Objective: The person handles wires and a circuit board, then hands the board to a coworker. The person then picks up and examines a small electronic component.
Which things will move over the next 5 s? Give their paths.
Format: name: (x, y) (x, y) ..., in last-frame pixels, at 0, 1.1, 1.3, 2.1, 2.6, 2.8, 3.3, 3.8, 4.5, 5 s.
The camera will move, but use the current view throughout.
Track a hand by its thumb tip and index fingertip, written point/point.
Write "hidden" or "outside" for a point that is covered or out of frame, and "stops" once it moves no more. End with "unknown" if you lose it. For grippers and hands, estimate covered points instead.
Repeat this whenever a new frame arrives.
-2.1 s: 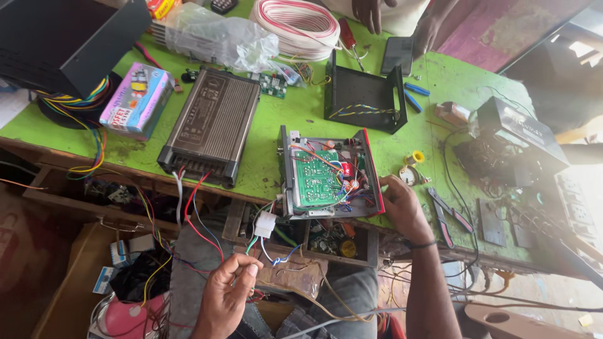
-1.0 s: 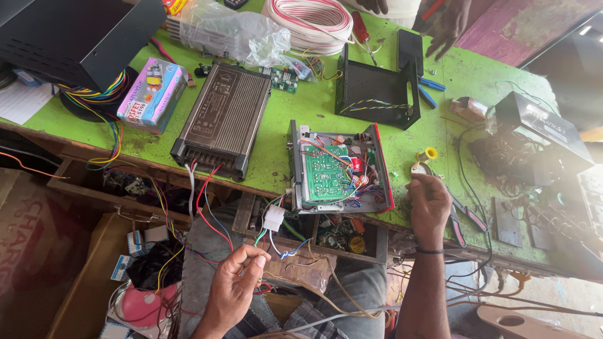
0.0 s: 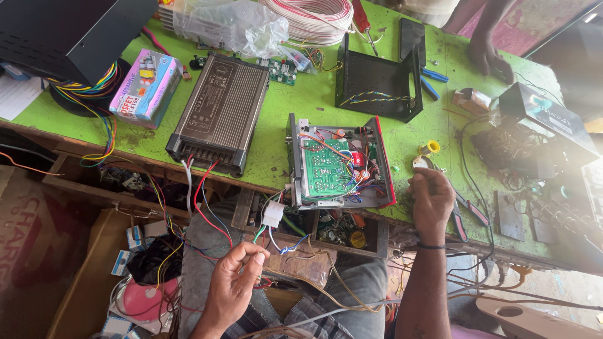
tan speaker cable: (324, 292) (326, 291) (325, 291) (330, 289) (331, 287) (324, 287) (296, 279) (331, 310) (333, 307) (296, 279)

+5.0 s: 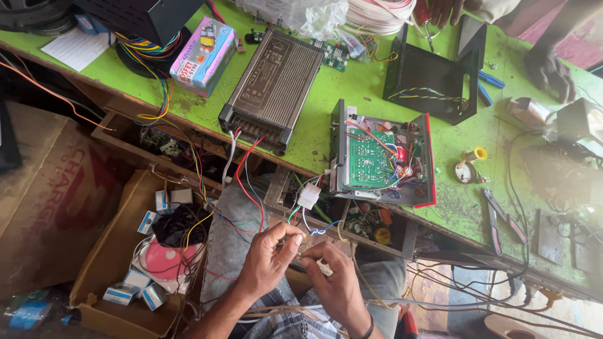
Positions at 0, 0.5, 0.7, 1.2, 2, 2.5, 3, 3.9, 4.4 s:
white connector with colored wires: (307, 202) (309, 199) (310, 200) (311, 205) (311, 204) (312, 201) (311, 199) (320, 203) (318, 201)
tan speaker cable: (325, 269) (328, 267) (327, 268) (359, 292) (350, 284) (350, 277) (351, 273) (362, 279) (359, 276)
left hand: (299, 237)/(301, 238) (289, 230)/(291, 222) (285, 226)/(288, 222) (297, 236)/(299, 230) (297, 244)/(298, 237) (297, 238)/(298, 230) (293, 233)/(295, 226) (303, 238)/(306, 231) (301, 238)/(304, 230)
right hand: (305, 262)/(308, 258) (312, 260)/(315, 259) (311, 260)/(316, 258) (297, 270)/(303, 265) (294, 265)/(289, 270) (291, 270)/(290, 270) (465, 212)/(448, 207) (438, 207)/(441, 190) (441, 203)/(437, 191)

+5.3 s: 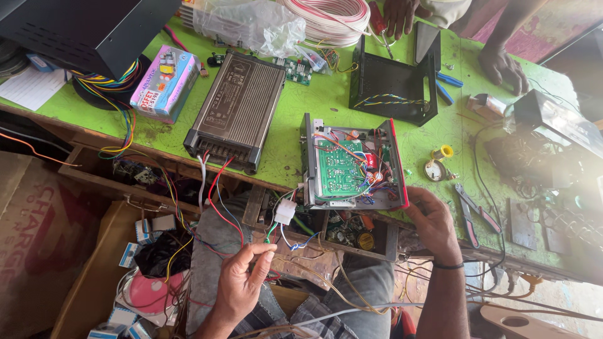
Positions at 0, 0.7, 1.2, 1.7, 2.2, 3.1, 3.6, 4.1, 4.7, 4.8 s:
right hand: (403, 204)/(401, 192) (405, 191)/(403, 180) (413, 193)/(411, 184) (410, 195)/(413, 183) (414, 194)/(409, 181) (405, 191)/(404, 184) (407, 186)/(409, 168) (410, 183)/(412, 169) (406, 190)/(406, 176) (405, 190)/(403, 182)

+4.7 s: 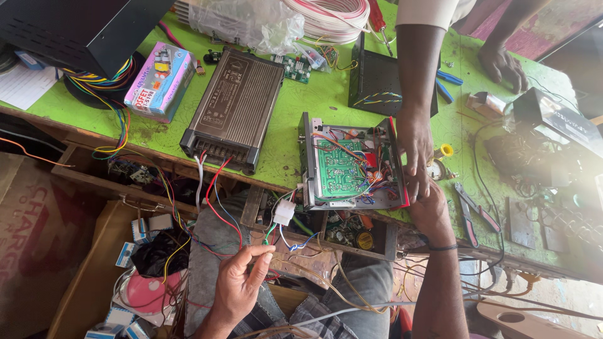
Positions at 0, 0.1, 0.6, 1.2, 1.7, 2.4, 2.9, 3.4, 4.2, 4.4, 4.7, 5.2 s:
white connector with colored wires: (284, 218) (284, 218) (286, 218) (289, 217) (289, 216) (290, 215) (285, 218) (282, 252) (318, 269) stops
tan speaker cable: (330, 284) (330, 284) (333, 284) (337, 284) (337, 282) (337, 280) (330, 289) (313, 323) (361, 311) (367, 304) (371, 322) (367, 322)
left hand: (269, 255)/(272, 248) (269, 256)/(272, 249) (272, 255)/(275, 248) (276, 255)/(279, 248) (276, 254)/(279, 247) (276, 253)/(279, 247) (278, 253)/(281, 247) (282, 283)/(283, 275) (309, 301)/(309, 292) (318, 298)/(318, 290) (318, 301)/(319, 294) (313, 304)/(314, 296)
right hand: (406, 188)/(406, 174) (405, 188)/(403, 180) (403, 191)/(407, 184) (408, 189)/(413, 183) (406, 188)/(412, 179) (409, 186)/(410, 177) (413, 192)/(415, 182) unknown

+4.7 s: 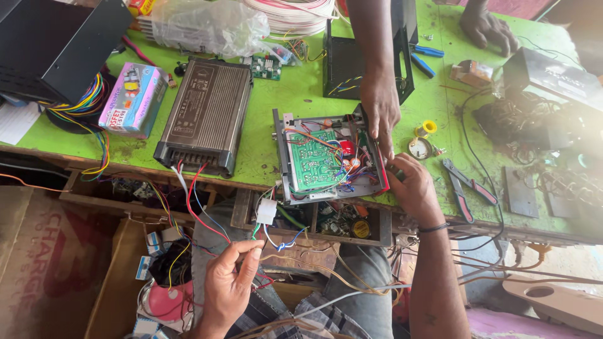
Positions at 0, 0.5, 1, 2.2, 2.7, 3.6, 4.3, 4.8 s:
white connector with colored wires: (266, 216) (262, 218) (253, 215) (251, 215) (247, 209) (265, 203) (246, 205) (251, 200)
tan speaker cable: (318, 268) (313, 270) (304, 268) (299, 269) (307, 262) (308, 254) (271, 321) (274, 307)
left hand: (258, 252)/(260, 245) (253, 255)/(256, 247) (242, 252)/(245, 244) (239, 252)/(243, 243) (226, 247)/(228, 239) (245, 242)/(248, 234) (226, 226)/(220, 213) (263, 278)/(248, 268)
right hand: (385, 174)/(389, 167) (383, 177)/(381, 163) (381, 168)/(379, 161) (384, 164)/(384, 160) (427, 222)/(429, 217) (452, 291)/(455, 287) (290, 302)/(290, 282) (283, 263)/(286, 261)

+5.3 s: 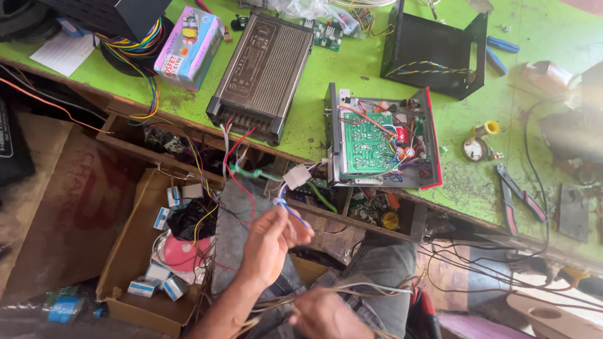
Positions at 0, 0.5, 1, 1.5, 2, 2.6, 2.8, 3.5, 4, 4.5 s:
white connector with colored wires: (295, 181) (294, 186) (291, 176) (321, 170) (310, 181) (322, 179) (327, 178) (328, 180) (325, 183) (331, 177)
tan speaker cable: (283, 301) (296, 297) (296, 297) (296, 297) (296, 297) hidden hidden hidden hidden hidden
red power lead: (240, 186) (239, 191) (234, 185) (291, 172) (287, 173) (273, 177) (274, 175) (263, 172) (273, 176) (262, 168)
left hand: (282, 213)/(295, 222) (283, 259)/(268, 236) (271, 255)/(264, 250) (310, 240)/(304, 239) (297, 254)/(296, 252) (281, 239)/(280, 239) (287, 235)/(285, 232) (283, 222)/(291, 223) (282, 223)/(288, 227) (234, 228)/(220, 201)
right hand: (291, 329)/(297, 313) (275, 230)/(270, 229) (271, 224)/(268, 231) (316, 217)/(309, 218) (317, 213)/(316, 216) (313, 232)/(301, 226) (305, 229)/(295, 232) (308, 227)/(299, 236) (313, 225)/(296, 226) (456, 220)/(433, 227)

